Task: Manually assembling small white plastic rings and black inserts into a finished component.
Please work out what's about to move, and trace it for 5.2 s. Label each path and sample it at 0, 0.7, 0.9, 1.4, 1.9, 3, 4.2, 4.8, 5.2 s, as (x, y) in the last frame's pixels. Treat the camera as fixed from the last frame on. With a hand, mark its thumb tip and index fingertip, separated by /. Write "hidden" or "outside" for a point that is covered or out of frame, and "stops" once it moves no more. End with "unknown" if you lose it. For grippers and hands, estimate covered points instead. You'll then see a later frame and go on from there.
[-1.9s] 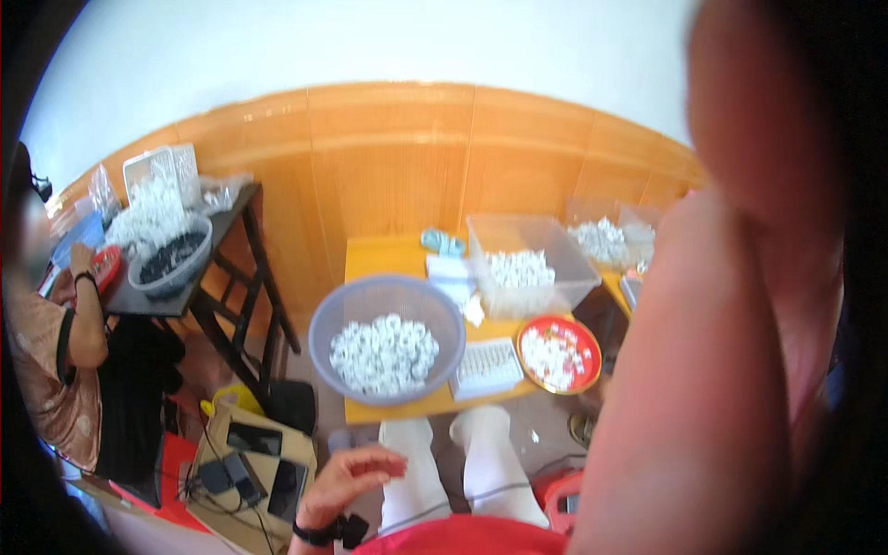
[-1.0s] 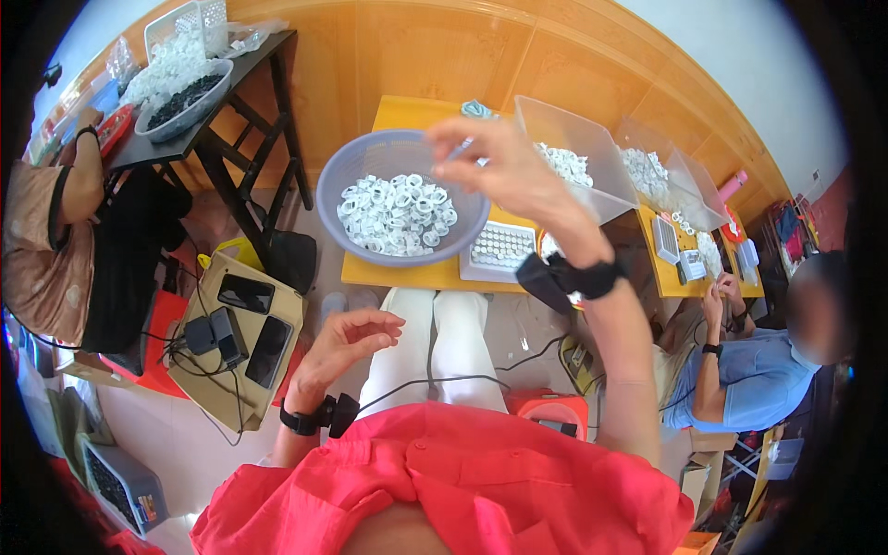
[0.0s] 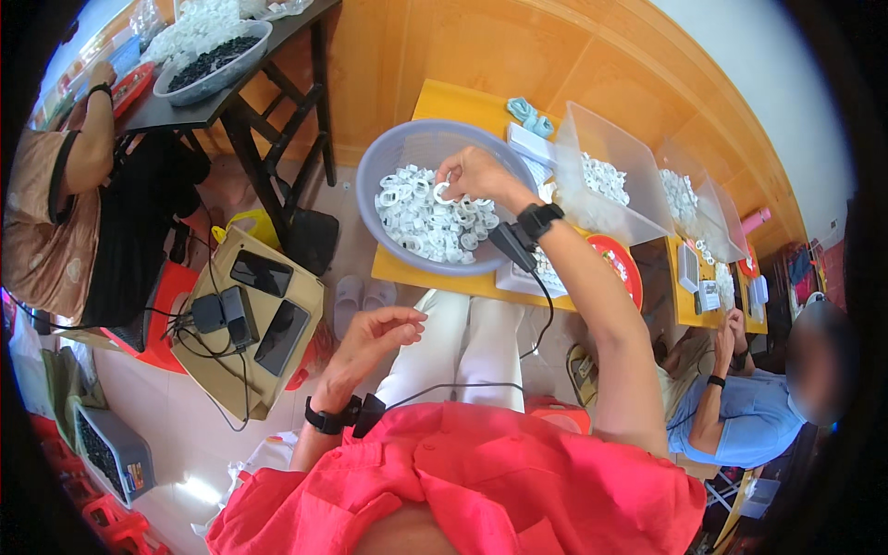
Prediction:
white plastic ring: (445, 193) (502, 298) (497, 310) (477, 308) (476, 313) (544, 328) (577, 327) (516, 318) (512, 315)
small white plastic cap: hidden hidden hidden (612, 307) (594, 288) hidden hidden hidden hidden
left hand: (412, 332)/(422, 319) (494, 300)/(501, 282) (491, 311)/(497, 295) (469, 308)/(476, 295) (469, 313)/(476, 300) (539, 322)/(545, 315) (569, 315)/(579, 316) (508, 309)/(518, 308) (502, 308)/(514, 305)
right hand: (447, 199)/(442, 187) (517, 299)/(516, 290) (552, 304)/(552, 297) (618, 306)/(622, 302) (583, 280)/(582, 275) (562, 335)/(568, 328) (586, 349)/(592, 331) (577, 260)/(578, 254) (568, 247)/(565, 241)

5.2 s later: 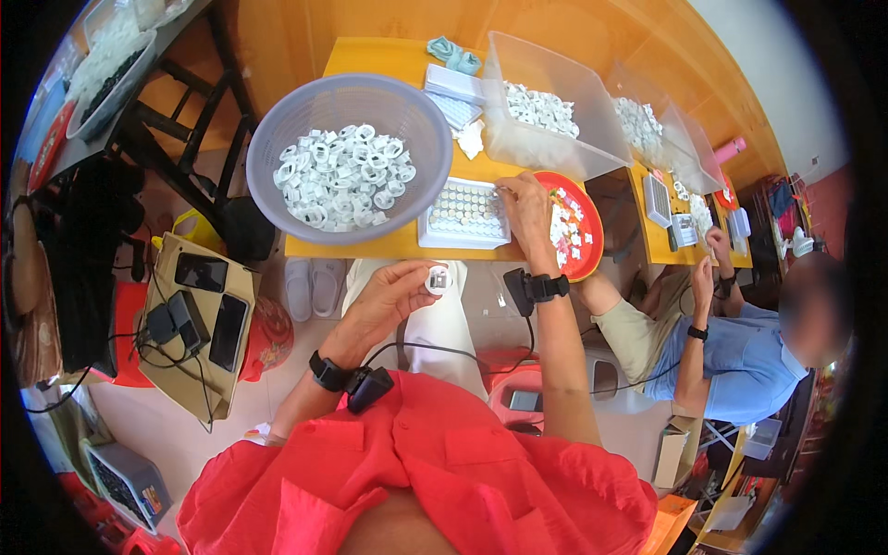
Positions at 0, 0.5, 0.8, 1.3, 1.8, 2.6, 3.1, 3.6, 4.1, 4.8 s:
white plastic ring: (437, 279) (448, 274) (467, 274) (469, 279) (464, 279) (464, 287) (466, 287) (463, 291) (459, 295) (453, 293)
left hand: (423, 272)/(439, 266) (433, 264)/(450, 262) (456, 265)/(470, 260) (459, 270)/(470, 264) (455, 270)/(466, 266) (459, 282)/(468, 276) (460, 282)/(469, 276) (457, 288)/(465, 283) (452, 289)/(462, 284) (442, 287)/(453, 282)
right hand: (506, 191)/(502, 185) (509, 212)/(507, 204) (485, 280)/(485, 270) (483, 284)/(486, 278) (481, 287)/(480, 279) (472, 291)/(474, 285) (471, 288)/(476, 278) (466, 295)/(465, 287) (464, 294)/(463, 286) (461, 286)/(463, 282)

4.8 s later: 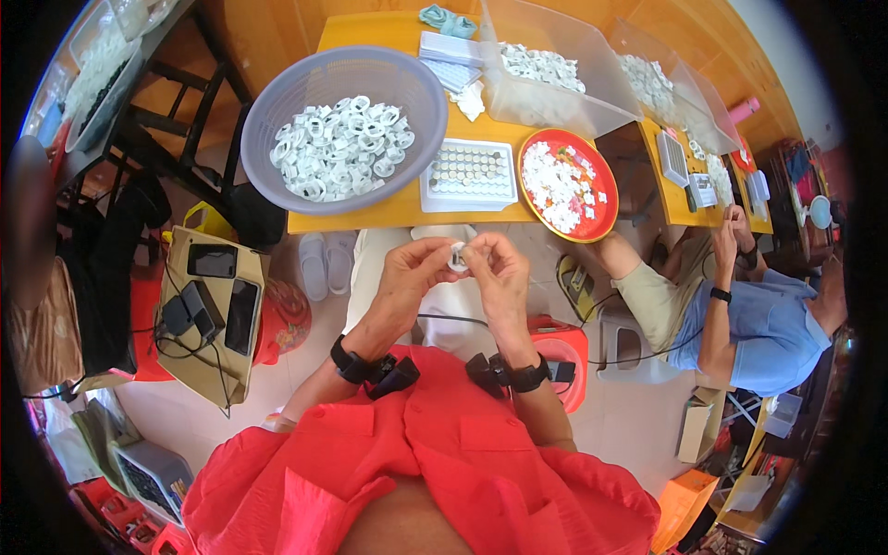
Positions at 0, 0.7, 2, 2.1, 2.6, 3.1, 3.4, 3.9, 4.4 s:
white plastic ring: (458, 257) (471, 258) (467, 278) (468, 279) (464, 266) (466, 266) (462, 269) (469, 274) (467, 275)
left hand: (445, 251)/(458, 246) (458, 252)/(472, 247) (461, 274)/(471, 270) (461, 273)/(471, 270) (450, 256)/(463, 254) (450, 258)/(465, 254) (449, 261)/(461, 257) (455, 264)/(467, 260) (456, 269)/(466, 263)
right hand: (466, 249)/(467, 245) (475, 268)/(480, 246) (471, 275)/(481, 266) (467, 280)/(477, 271) (461, 265)/(474, 254) (468, 276)/(476, 269) (470, 280)/(472, 267) (483, 272)/(487, 265) (481, 280)/(483, 273)

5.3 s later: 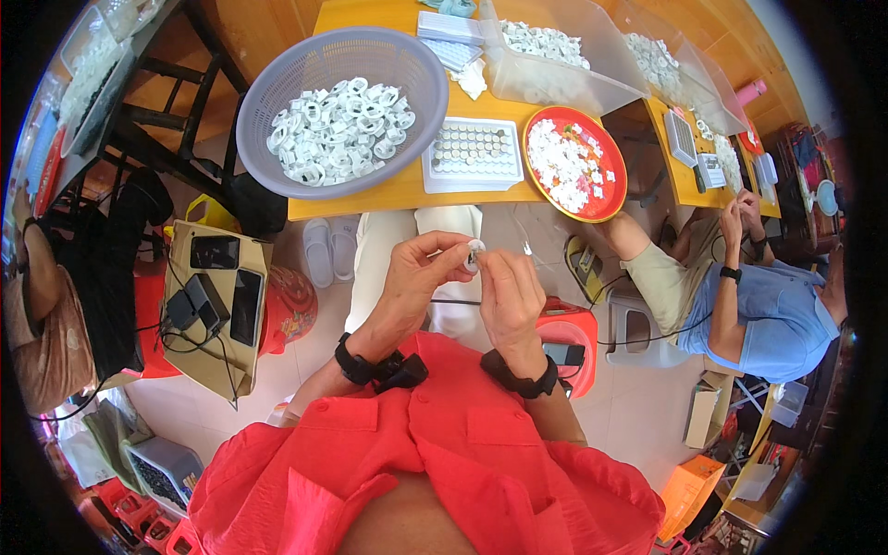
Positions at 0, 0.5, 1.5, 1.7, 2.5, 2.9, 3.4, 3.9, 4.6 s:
white plastic ring: (475, 254) (470, 256) (467, 253) (474, 252) (401, 262) (416, 263) (411, 266) (443, 253) (440, 260)
left hand: (462, 249)/(473, 244) (463, 251)/(472, 244) (458, 246)/(469, 240) (465, 243)/(478, 241) (387, 252)/(399, 248) (401, 253)/(414, 248) (399, 256)/(412, 252) (427, 241)/(444, 238) (433, 248)/(448, 244)
right hand: (488, 266)/(488, 254) (485, 262)/(486, 253) (474, 250)/(481, 242) (481, 252)/(486, 236) (620, 175)/(618, 166) (605, 179)/(599, 167) (609, 167)/(606, 160) (464, 259)/(455, 241) (455, 262)/(448, 250)

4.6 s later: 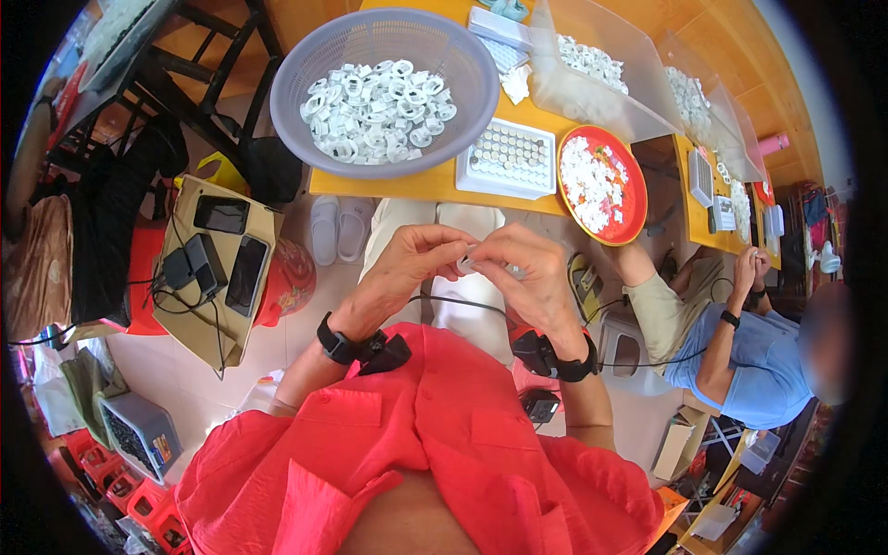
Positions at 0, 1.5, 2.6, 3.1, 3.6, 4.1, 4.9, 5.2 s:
white plastic ring: (466, 259) (468, 253) (479, 253) (486, 251) (476, 245) hidden hidden hidden
left hand: (461, 246)/(474, 245) (462, 251)/(463, 243) (469, 262)/(481, 239) (479, 258)/(486, 236) (465, 247)/(472, 233) (441, 326)/(472, 290) (315, 452)/(353, 437) (359, 381)/(376, 377)
right hand: (482, 264)/(478, 251) (470, 253)/(474, 246) (490, 258)/(493, 252) (498, 257)/(501, 249) (485, 259)/(491, 256) (584, 168)/(584, 170) (435, 108)/(415, 97) (443, 109)/(431, 110)

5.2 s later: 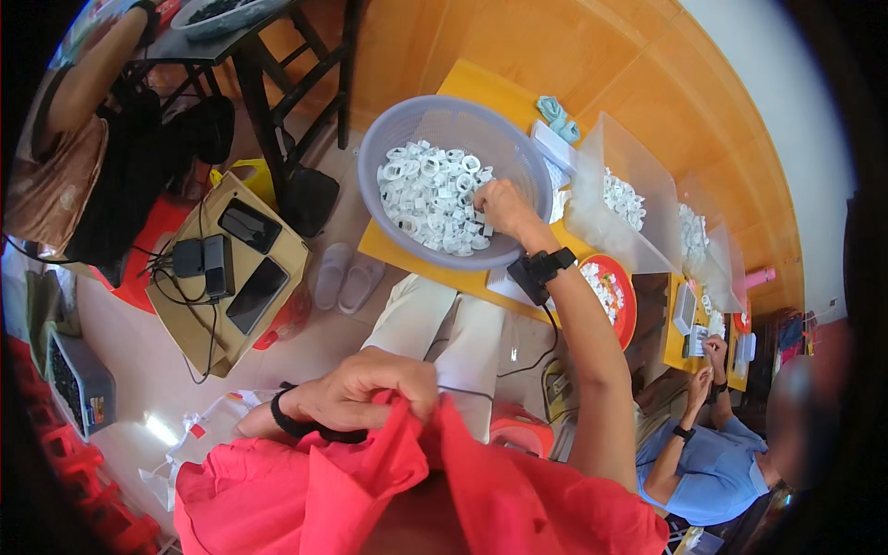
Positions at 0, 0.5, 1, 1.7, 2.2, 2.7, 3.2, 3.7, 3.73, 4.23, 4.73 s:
white plastic ring: hidden hidden (497, 282) (497, 322) (470, 312) (484, 318) (497, 327) stops
left hand: (418, 436)/(425, 435) (449, 399)/(469, 394) (457, 290)/(479, 286) (485, 313)/(499, 305) (456, 307)/(473, 292) (467, 306)/(486, 301) (488, 321)/(502, 314) (485, 324)/(498, 317) stops
right hand: (489, 210)/(479, 207) (484, 211)/(477, 207) (506, 300)/(507, 290) (552, 326)/(556, 323) (566, 281)/(570, 278) (562, 293)/(564, 289) (509, 335)/(512, 330) (502, 336)/(503, 335) (501, 336)/(504, 335) (499, 341)/(502, 331) (508, 340)/(511, 332)

